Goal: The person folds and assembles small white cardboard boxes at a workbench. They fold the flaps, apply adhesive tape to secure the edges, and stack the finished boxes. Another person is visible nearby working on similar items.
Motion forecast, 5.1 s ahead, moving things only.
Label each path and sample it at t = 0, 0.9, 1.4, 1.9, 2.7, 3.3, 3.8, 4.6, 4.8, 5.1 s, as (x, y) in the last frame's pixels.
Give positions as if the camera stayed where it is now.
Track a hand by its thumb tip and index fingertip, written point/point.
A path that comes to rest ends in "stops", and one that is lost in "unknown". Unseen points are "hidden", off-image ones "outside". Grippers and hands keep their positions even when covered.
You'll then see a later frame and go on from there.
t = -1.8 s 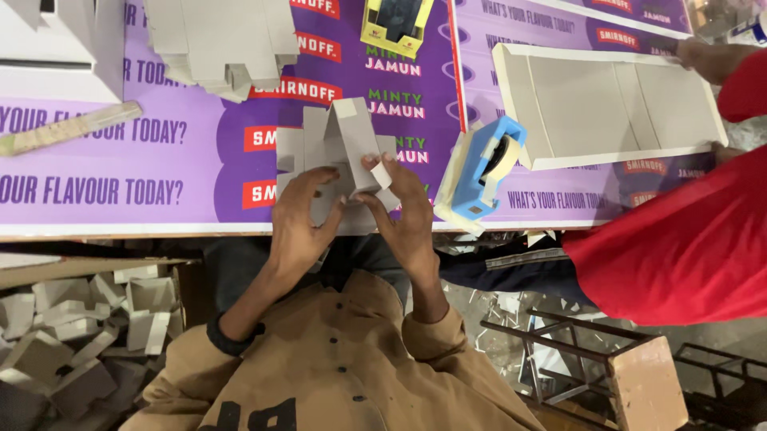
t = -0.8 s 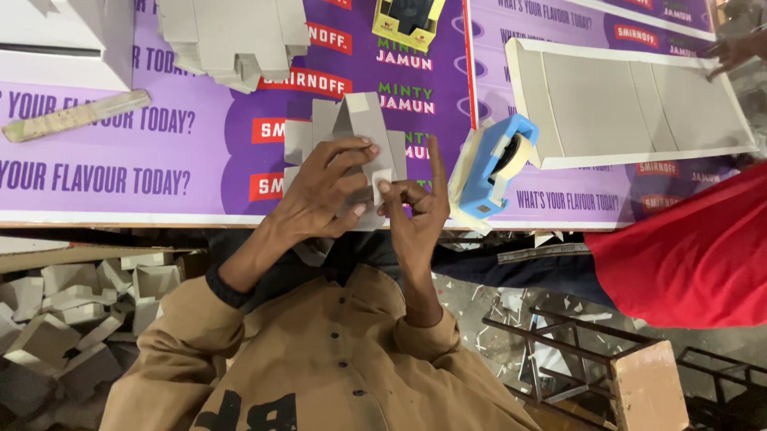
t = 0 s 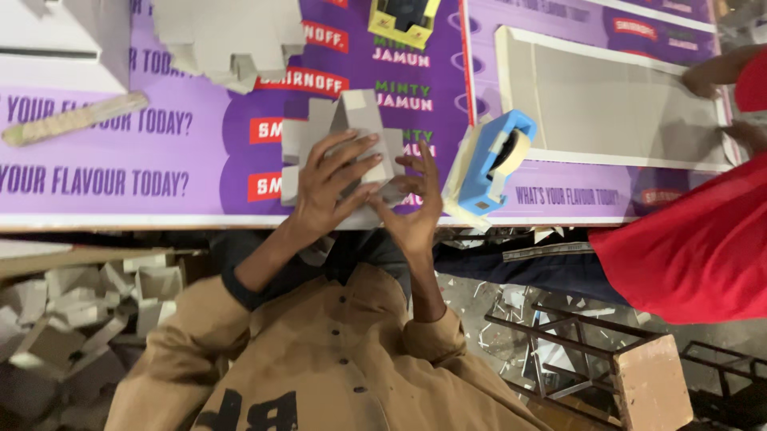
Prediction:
small white cardboard box: (362, 144) outside hidden hidden hidden hidden hidden hidden hidden hidden
small white cardboard box: (319, 127) (319, 127) (347, 169) (370, 211) (367, 157) (377, 129) (377, 125) (398, 124) (427, 123) (445, 122)
left hand: (375, 188)/(377, 159) (304, 204)/(304, 172) (314, 193)/(287, 137) (317, 179)/(345, 184) (345, 172)/(343, 128) (377, 178)/(384, 152) (375, 181)/(383, 162) (376, 180)/(383, 163) (375, 176)/(383, 161) (374, 171)/(383, 160)
right hand: (371, 199)/(420, 147) (306, 242)/(311, 216) (395, 181)/(416, 161) (415, 201)/(386, 188) (368, 202)/(363, 192) (388, 170)/(381, 172) (383, 178)/(392, 171) (406, 190)/(429, 174) (508, 198)/(518, 193) (498, 188)/(495, 189)

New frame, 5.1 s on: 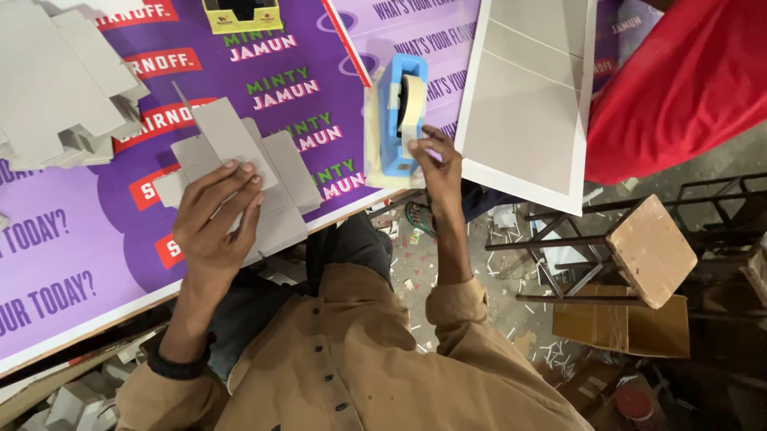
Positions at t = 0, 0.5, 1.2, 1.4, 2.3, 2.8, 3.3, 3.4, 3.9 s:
small white cardboard box: (230, 144) (231, 137) (225, 140) (230, 139) (227, 152) (235, 150) (180, 182) (203, 188) (224, 169)
piece of masking tape: hidden (437, 153) (446, 138) (427, 137) (308, 128) (298, 153) (285, 155) (290, 155) (290, 168)
piece of masking tape: hidden hidden hidden (419, 187) (269, 203) (275, 200) hidden hidden hidden
left hand: (259, 191)/(257, 178) (256, 188)/(256, 176) (255, 189)/(254, 179) (253, 192)/(256, 177) (275, 235)/(265, 197) (256, 204)/(257, 169) (216, 210)/(185, 209) (190, 221)/(162, 221) (247, 224)/(234, 209)
right hand: (416, 143)/(414, 144) (428, 163)/(437, 158) (420, 171)/(449, 144) (423, 187)/(441, 161) (272, 197)/(312, 128) (280, 198)/(313, 144) (259, 218)/(294, 146) (257, 224)/(297, 153) (265, 213)/(262, 167)

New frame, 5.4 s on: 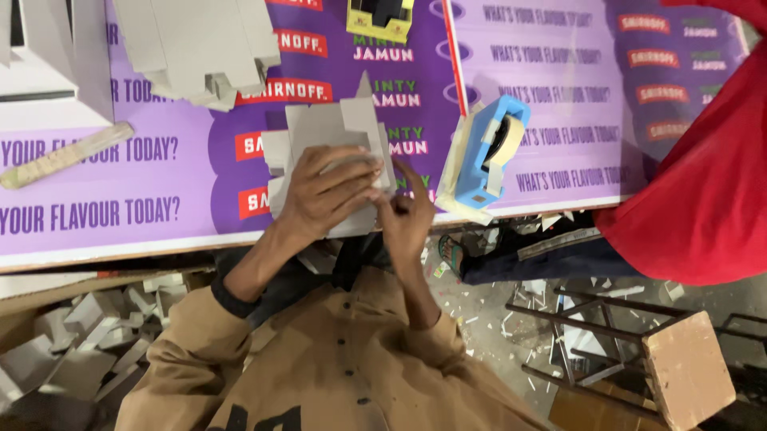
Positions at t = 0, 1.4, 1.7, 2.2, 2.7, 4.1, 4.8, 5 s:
small white cardboard box: (363, 138) (326, 140) (337, 142) (338, 140) (338, 140) (341, 133) (340, 141) (337, 146)
piece of masking tape: hidden hidden hidden hidden hidden (557, 153) (485, 201) (434, 141)
piece of masking tape: hidden hidden hidden hidden hidden hidden (393, 253) (358, 197)
left hand: (376, 197)/(376, 174) (355, 178)/(328, 142) (347, 192)/(357, 170) (350, 187)/(348, 173) (350, 184)/(347, 177) (353, 178)/(350, 169) (340, 181)/(348, 168) (339, 197)/(328, 172)
right hand: (373, 192)/(402, 155) (351, 175)/(351, 163) (357, 181)/(359, 175) (360, 185)/(364, 177) (405, 202)/(422, 179) (495, 172)/(555, 158) (422, 219)/(502, 182) (362, 203)/(440, 148)

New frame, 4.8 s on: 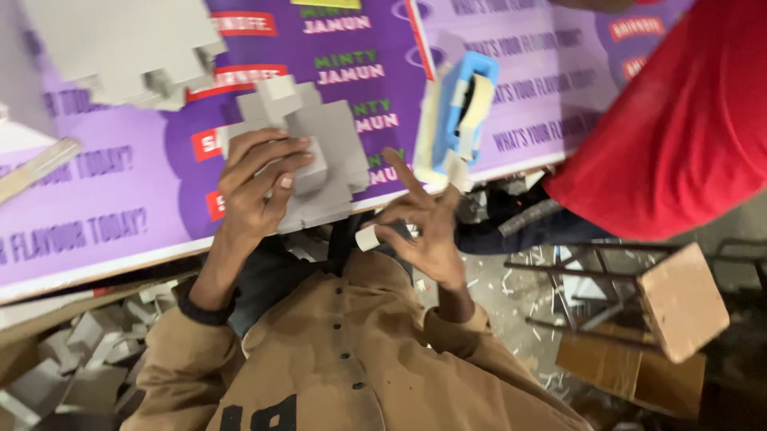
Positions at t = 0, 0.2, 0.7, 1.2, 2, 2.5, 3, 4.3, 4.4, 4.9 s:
small white cardboard box: (291, 126) (288, 132) (291, 128) (290, 124) (244, 142) (297, 155) (308, 154) (300, 151) (297, 145) (300, 151)
piece of masking tape: (457, 171) (394, 113) (353, 123) (330, 117) (359, 104) (324, 147) (352, 143) (385, 140) (389, 137) hidden
piece of masking tape: (367, 238) (321, 184) (316, 176) (316, 160) hidden hidden hidden hidden hidden hidden
left hand: (298, 169)/(306, 154) (299, 187)/(284, 162) (312, 193)/(308, 143) (292, 180)/(301, 142) (268, 174)/(232, 140) (284, 195)/(272, 173) (315, 176)/(309, 168) (309, 188)/(305, 171) (308, 188)/(304, 176) (283, 182)/(291, 157)
right hand: (394, 198)/(471, 148) (327, 189)/(401, 119) (318, 174)/(357, 125) (313, 173)/(342, 122) (334, 140)/(358, 103) (312, 194)/(311, 151) (334, 176)/(352, 130) (329, 177)/(387, 135) (335, 175)/(394, 137) (325, 186)/(360, 137)

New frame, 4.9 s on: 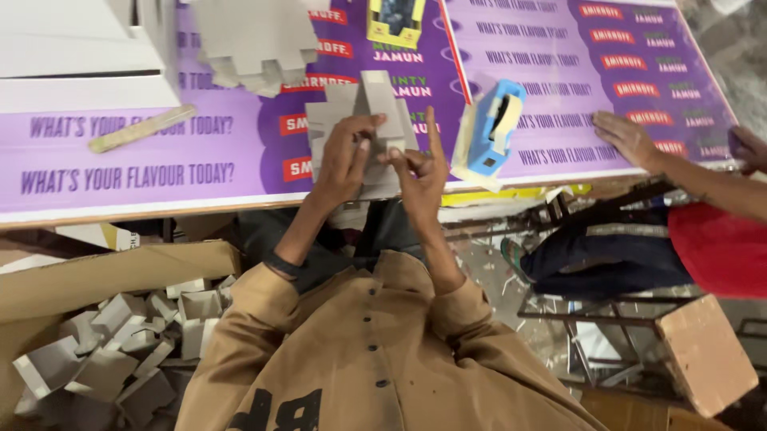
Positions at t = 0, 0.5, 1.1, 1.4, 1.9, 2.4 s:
small white cardboard box: (381, 117) (379, 116) (378, 129) (369, 132) (379, 175) (331, 149)
left hand: (366, 137)/(376, 118) (381, 163)/(388, 133) (386, 163)/(388, 151) (365, 167)/(360, 146) (355, 197)/(353, 162) (337, 173)/(318, 143)
right hand: (393, 150)/(425, 114) (386, 149)/(403, 119) (384, 172)/(418, 132) (373, 179)/(407, 138) (412, 175)/(421, 148) (354, 172)/(382, 152)

